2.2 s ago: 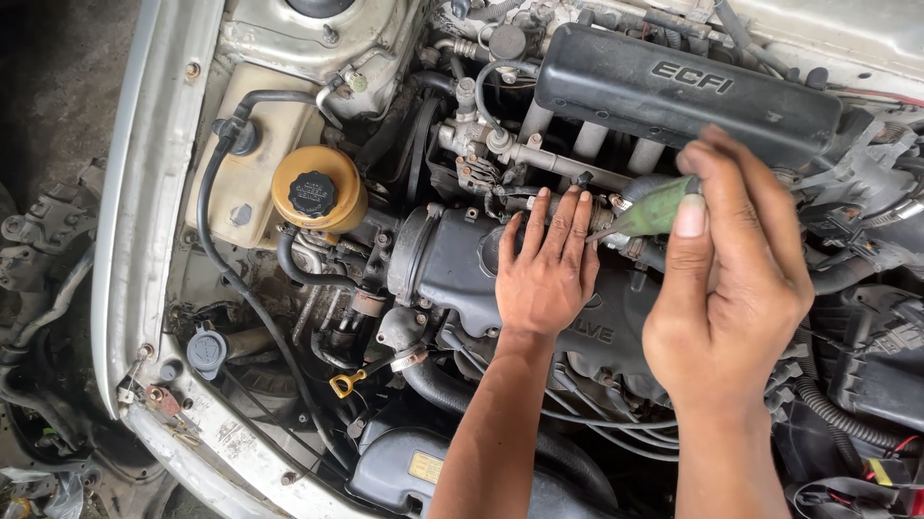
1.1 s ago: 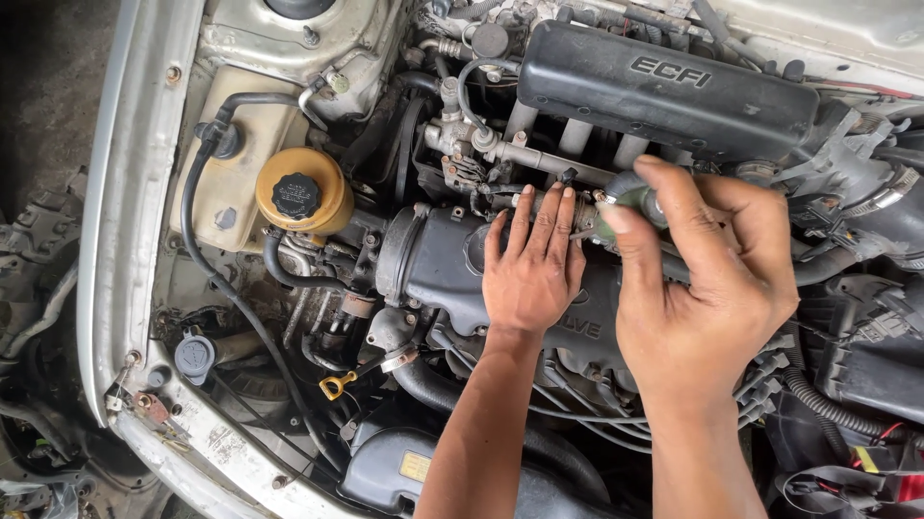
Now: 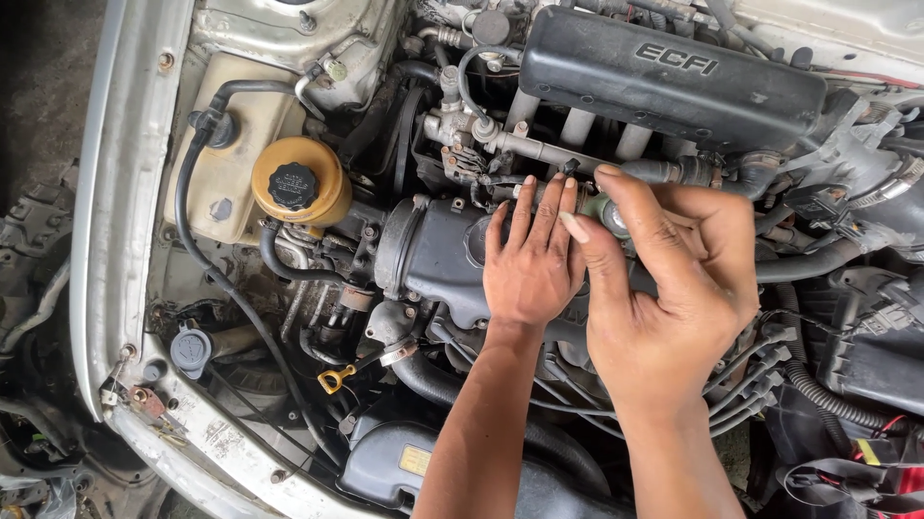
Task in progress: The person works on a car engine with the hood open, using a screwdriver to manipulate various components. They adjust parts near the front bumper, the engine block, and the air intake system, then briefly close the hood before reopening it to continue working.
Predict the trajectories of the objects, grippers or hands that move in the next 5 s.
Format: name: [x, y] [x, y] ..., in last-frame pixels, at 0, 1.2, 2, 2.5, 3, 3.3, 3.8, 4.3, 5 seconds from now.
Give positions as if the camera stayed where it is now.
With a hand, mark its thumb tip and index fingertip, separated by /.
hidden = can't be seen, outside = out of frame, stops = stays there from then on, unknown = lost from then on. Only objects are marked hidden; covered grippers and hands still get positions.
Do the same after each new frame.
green-handled screwdriver: [606, 213] [714, 482] [702, 443] [690, 436] [691, 446] [695, 449] [692, 451] [683, 449] [756, 499]
left hand: [583, 233]/[571, 182] [620, 413]/[608, 392] [634, 387]/[633, 379] [629, 386]/[622, 379] [640, 390]/[641, 350] [633, 388]/[640, 345] [637, 389]/[632, 341] [634, 387]/[627, 339] [644, 403]/[659, 373]
right hand: [579, 208]/[616, 172] [742, 503]/[770, 470] [706, 461]/[722, 444] [691, 445]/[706, 425] [671, 446]/[703, 421] [698, 466]/[712, 425] [698, 457]/[695, 423] [694, 461]/[679, 434] [774, 518]/[790, 494]

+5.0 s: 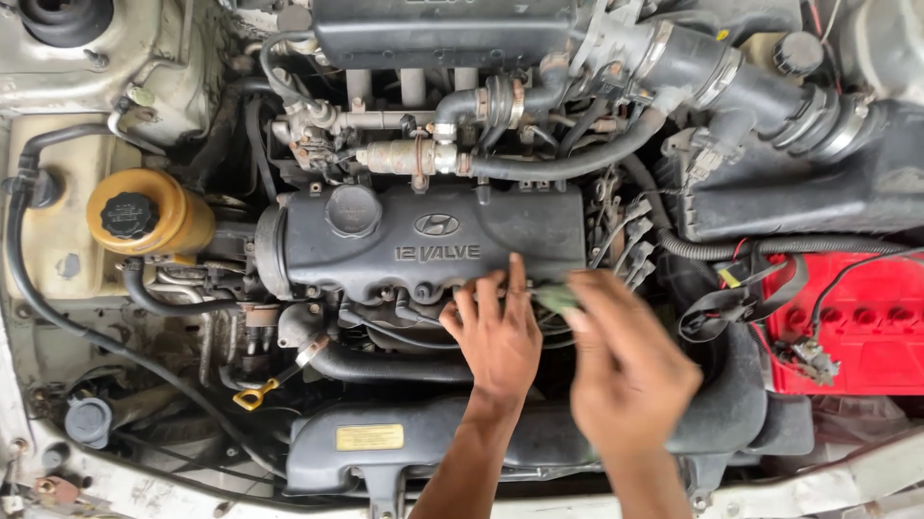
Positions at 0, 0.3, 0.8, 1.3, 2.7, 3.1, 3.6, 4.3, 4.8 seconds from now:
green-handled screwdriver: [557, 300] [711, 230] [728, 220] [727, 205] [746, 216] [742, 235] [743, 243] [745, 242] [718, 250]
left hand: [520, 291]/[516, 257] [631, 242]/[629, 217] [636, 231]/[638, 207] [644, 239]/[635, 226] [638, 246]/[631, 222] [636, 251]/[628, 227] [634, 254]/[629, 227] [641, 251]/[629, 232] [639, 250]/[620, 238]
right hand: [575, 309]/[577, 283] [750, 215]/[753, 189] [736, 222]/[740, 192] [731, 207]/[731, 178] [779, 212]/[759, 166] [769, 228]/[756, 179] [761, 239]/[763, 191] [771, 226]/[758, 181] [720, 240]/[715, 206]

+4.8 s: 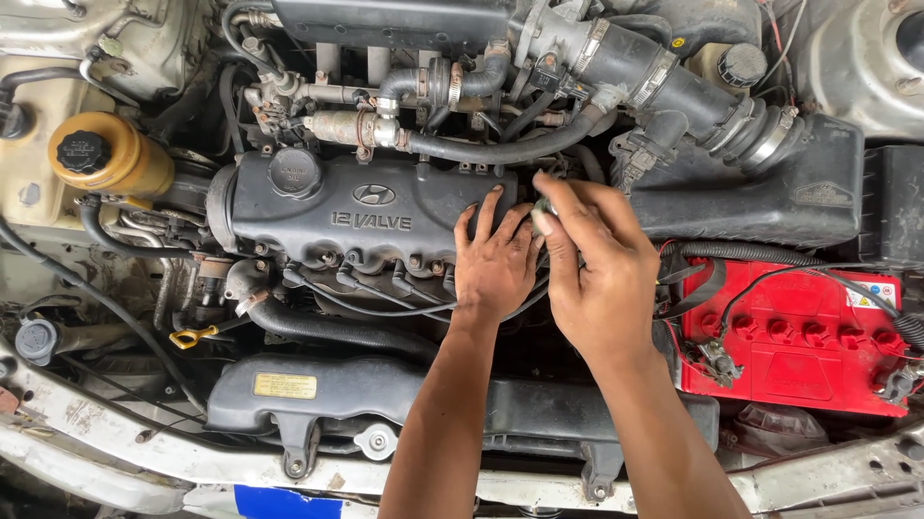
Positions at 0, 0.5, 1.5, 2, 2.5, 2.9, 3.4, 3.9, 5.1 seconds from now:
green-handled screwdriver: [541, 216] [548, 215] [518, 221] [472, 197] [464, 194] [473, 191] [469, 195] [480, 196] hidden
left hand: [544, 236]/[534, 224] [542, 241]/[535, 229] [483, 114]/[474, 102] [457, 83]/[464, 97] [455, 89]/[463, 101] [459, 73]/[465, 92] [456, 80]/[456, 101] [466, 73]/[454, 99] [461, 74]/[445, 100]
right hand: [546, 208]/[536, 173] [542, 215]/[549, 186] [523, 266]/[535, 248] [466, 214]/[467, 221] [451, 208]/[469, 221] [481, 185]/[464, 210] [475, 198]/[461, 228] [463, 187]/[466, 207] [472, 200]/[471, 206]

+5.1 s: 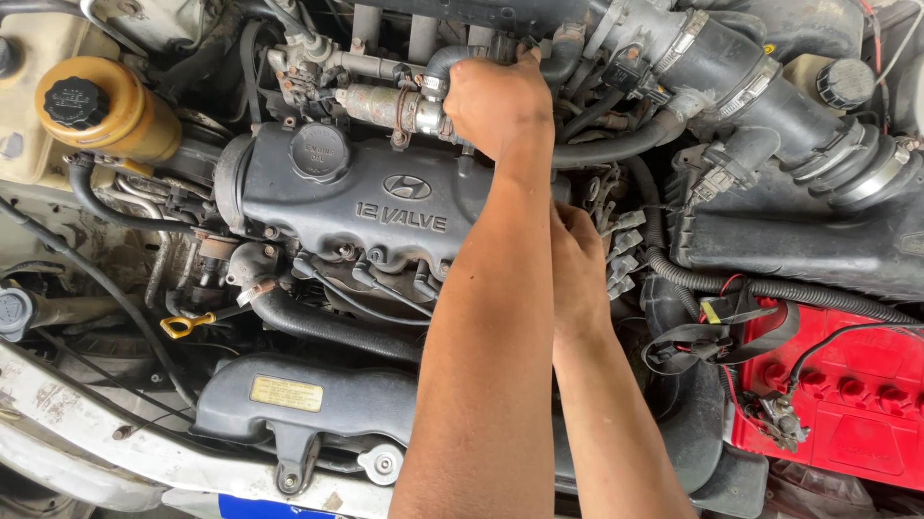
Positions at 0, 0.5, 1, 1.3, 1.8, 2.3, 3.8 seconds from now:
green-handled screwdriver: hidden hidden hidden hidden hidden [603, 190] [586, 229]
left hand: [527, 52]/[503, 82] [529, 53]/[502, 81] [532, 50]/[520, 84] [526, 51]/[514, 80] [532, 48]/[513, 81] [643, 45]/[646, 83] [654, 47]/[638, 61]
right hand: [537, 208]/[528, 212] [550, 203]/[552, 265] [519, 241]/[537, 260] [539, 214]/[548, 270] [520, 239]/[536, 222] [595, 193]/[568, 208] [606, 189]/[578, 188]

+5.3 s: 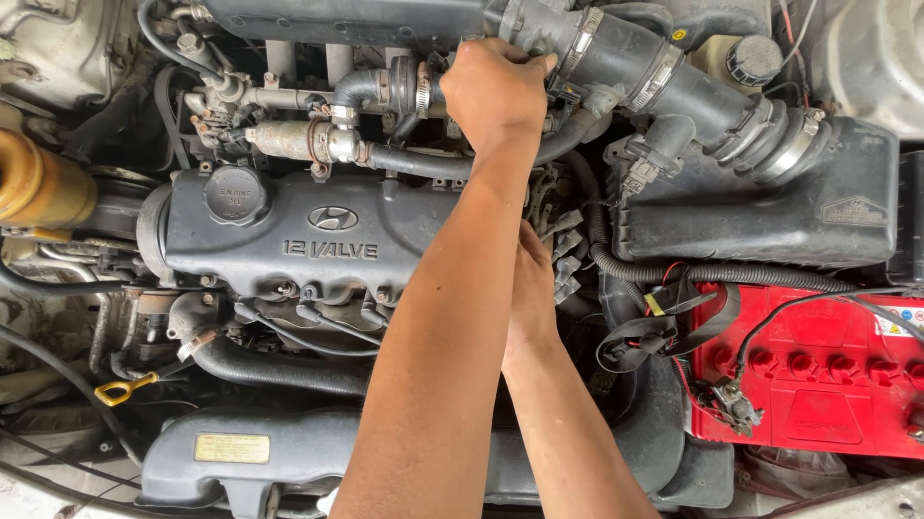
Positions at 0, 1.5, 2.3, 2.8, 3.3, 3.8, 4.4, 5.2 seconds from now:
green-handled screwdriver: hidden [527, 212] [528, 208] [531, 203] [535, 199] [640, 115] [648, 83] [655, 73]
left hand: [554, 59]/[529, 65] [543, 67]/[525, 68] [545, 72]/[529, 68] [546, 72]/[527, 68] [548, 69]/[527, 66] [579, 26]/[571, 53] [563, 30]/[577, 42] [574, 21]/[575, 40]
right hand: [484, 243]/[496, 252] [506, 215]/[504, 231] [522, 215]/[503, 233] [500, 213]/[510, 219] [525, 206]/[514, 223] [644, 154]/[668, 125] [662, 107]/[672, 80] [655, 113]/[701, 64]

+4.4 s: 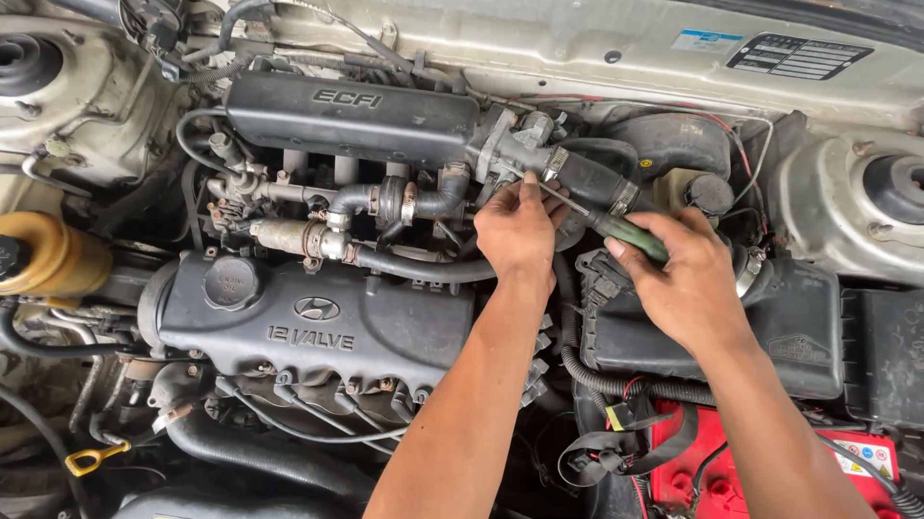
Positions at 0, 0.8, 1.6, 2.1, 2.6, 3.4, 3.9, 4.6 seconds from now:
green-handled screwdriver: [603, 225] [610, 217] [612, 214] [613, 222] [615, 218] [616, 227] [619, 315] [690, 503]
left hand: [529, 177]/[543, 184] [539, 170]/[542, 181] [543, 172]/[544, 182] [539, 174]/[543, 183] [539, 172]/[542, 187] [540, 172]/[545, 191] [623, 197]/[609, 188] outside/[778, 476]
right hand: [616, 246]/[625, 223] [610, 249]/[651, 212] [628, 236]/[640, 208] [627, 254]/[651, 218] [630, 245]/[655, 220] [632, 258]/[651, 227] [598, 351]/[619, 320] outside

